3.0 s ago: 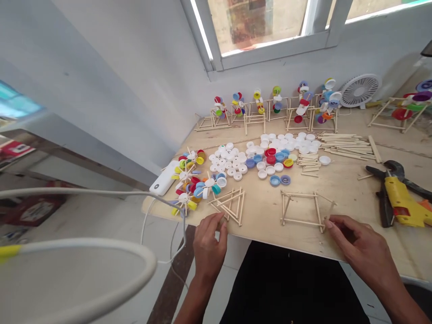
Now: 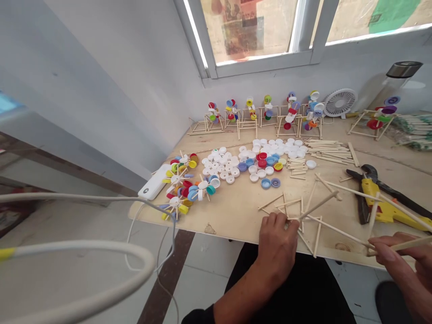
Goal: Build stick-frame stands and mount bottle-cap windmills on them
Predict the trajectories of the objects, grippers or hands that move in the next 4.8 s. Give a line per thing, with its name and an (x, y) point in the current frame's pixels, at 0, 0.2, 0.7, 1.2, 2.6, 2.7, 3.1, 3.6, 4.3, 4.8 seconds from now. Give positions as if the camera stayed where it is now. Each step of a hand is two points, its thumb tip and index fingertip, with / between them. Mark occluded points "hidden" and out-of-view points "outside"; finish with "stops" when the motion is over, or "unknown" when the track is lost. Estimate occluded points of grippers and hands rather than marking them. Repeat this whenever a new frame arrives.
wooden stick-frame stand: hidden hidden (259, 205) (217, 215) (208, 213) stops
stick triangle with upright post: (308, 234) (314, 228) (300, 226) (300, 226) (300, 226) (300, 226) (300, 226) (300, 228) (302, 228) (314, 219)
flat stick triangle: (292, 212) (295, 208) (295, 207) (295, 207) (295, 207) (295, 207) (295, 207) (295, 207) (296, 207) (299, 204)
left hand: (293, 235)/(298, 227) (302, 230)/(305, 223) (235, 241)/(241, 233) (199, 239)/(202, 230) (210, 233)/(211, 222) (212, 231)/(213, 221) (213, 230)/(215, 222) (244, 238)/(248, 230) (279, 213)/(281, 209) (285, 213)/(289, 203)

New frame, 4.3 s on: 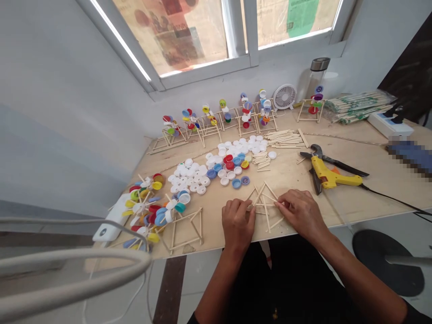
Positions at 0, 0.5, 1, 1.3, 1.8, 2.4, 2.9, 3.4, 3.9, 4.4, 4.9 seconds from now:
stick triangle with upright post: (272, 214) (280, 203) (277, 206) (282, 196) (296, 181) (295, 182) (298, 179) (325, 199) (315, 211) (307, 190) (301, 187)
flat stick triangle: (265, 197) (267, 193) (266, 195) (266, 195) (268, 197) (267, 196) (267, 194) (283, 168) (283, 171) (276, 165) (272, 167)
left hand: (251, 207)/(252, 203) (255, 206)/(256, 196) (257, 205)/(261, 202) (256, 206)/(261, 203) (255, 206)/(261, 203) (255, 204)/(260, 201) (255, 202)/(259, 198) (278, 169)/(283, 169) (278, 167)/(283, 165) (268, 162)/(272, 161) (262, 163)/(265, 160)
right hand: (277, 201)/(280, 205) (283, 192)/(285, 196) (281, 195)/(284, 199) (289, 188)/(291, 193) (294, 184)/(297, 186) (289, 191)/(291, 192) (292, 188)/(293, 189) (315, 209)/(320, 206) (313, 218)/(312, 216) (303, 196)/(301, 200) (296, 196)/(296, 199)

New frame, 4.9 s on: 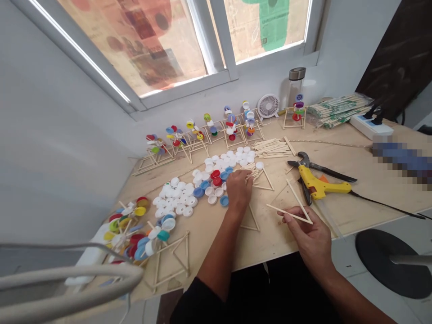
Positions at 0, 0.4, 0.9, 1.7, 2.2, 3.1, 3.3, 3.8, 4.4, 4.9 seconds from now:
stick triangle with upright post: (289, 203) (283, 203) (271, 209) (264, 216) (268, 220) stops
left hand: (250, 178)/(253, 174) (243, 226)/(247, 223) (230, 247)/(236, 251) (218, 249)/(222, 238) (220, 248)/(223, 236) (236, 240)/(243, 235) (235, 240)/(242, 235) (235, 240)/(240, 236) stops
right hand: (285, 215)/(285, 217) (281, 214)/(281, 213) (271, 219)/(268, 214) (266, 221)/(263, 220) (270, 221)/(270, 218) (301, 164)/(303, 168) (288, 154)/(288, 157) (279, 155)/(279, 158) (278, 157)/(278, 159) (271, 157)/(273, 158)

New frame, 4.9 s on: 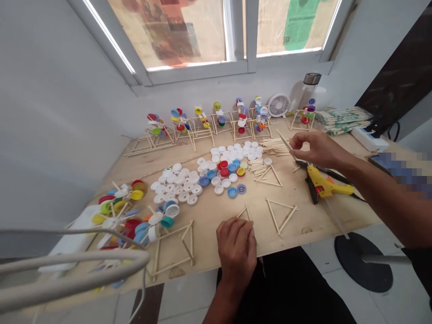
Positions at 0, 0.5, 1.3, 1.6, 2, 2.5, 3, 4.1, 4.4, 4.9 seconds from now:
pair of wooden sticks: (286, 144) (273, 232) (281, 234) (276, 234) (274, 236) (276, 240) (276, 240) (273, 234) (268, 233) (267, 229)
left hand: (250, 232)/(255, 228) (270, 250)/(269, 236) (281, 263)/(276, 231) (280, 259)/(273, 229) (278, 258)/(279, 235) (280, 265)/(284, 240) (282, 260)/(282, 243) (279, 246)/(280, 247) (275, 241)/(276, 243) (273, 239)/(274, 238)
right hand: (290, 154)/(291, 154) (268, 239)/(275, 241) (279, 248)/(279, 253) (275, 249)/(277, 258) (271, 252)/(275, 264) (280, 226)/(277, 235) (276, 229)/(278, 237) (282, 225)/(277, 229) (337, 193)/(331, 183) (330, 191)/(321, 179)

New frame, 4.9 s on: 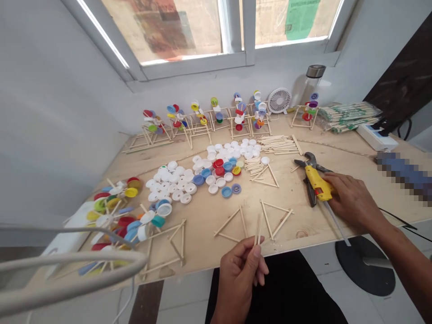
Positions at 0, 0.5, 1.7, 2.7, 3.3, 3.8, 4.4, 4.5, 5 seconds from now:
yellow hot glue gun: (319, 185) (333, 202) (304, 242) (305, 240) (309, 244) (304, 243) stops
left hand: (262, 245)/(265, 242) (258, 240)/(257, 234) (256, 245)/(255, 237) (255, 245)/(254, 237) (256, 246)/(257, 237) stops
right hand: (329, 193)/(321, 180) (320, 208)/(315, 197) (290, 249)/(297, 254) (292, 249)/(300, 253) (294, 252)/(304, 258) (291, 248)/(304, 258) (290, 247)/(302, 258) (291, 247)/(304, 257) (294, 247)/(306, 257)

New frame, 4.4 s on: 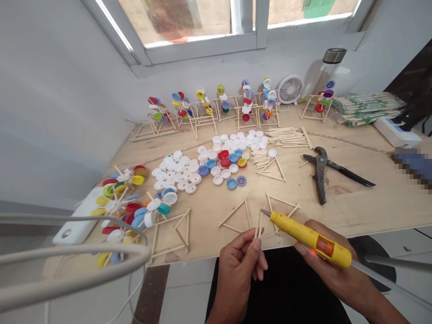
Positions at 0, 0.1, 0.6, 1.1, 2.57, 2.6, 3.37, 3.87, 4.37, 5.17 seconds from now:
pair of wooden sticks: (259, 230) (258, 231) (259, 230) (259, 227) (259, 231) (259, 231) (258, 236) (252, 228) (250, 222) (256, 212)
yellow hot glue gun: (313, 240) (314, 240) (315, 240) (315, 237) (318, 243) (319, 244) (338, 198) (346, 178) (339, 175) (345, 181)
left hand: (263, 238)/(263, 231) (264, 239)/(264, 232) (265, 238)/(263, 231) (263, 235)/(262, 228) (264, 239)/(265, 232) (264, 238)/(265, 232) (259, 239)/(267, 235) (257, 237)/(256, 230) (253, 234)/(251, 222) (252, 225)/(255, 213)

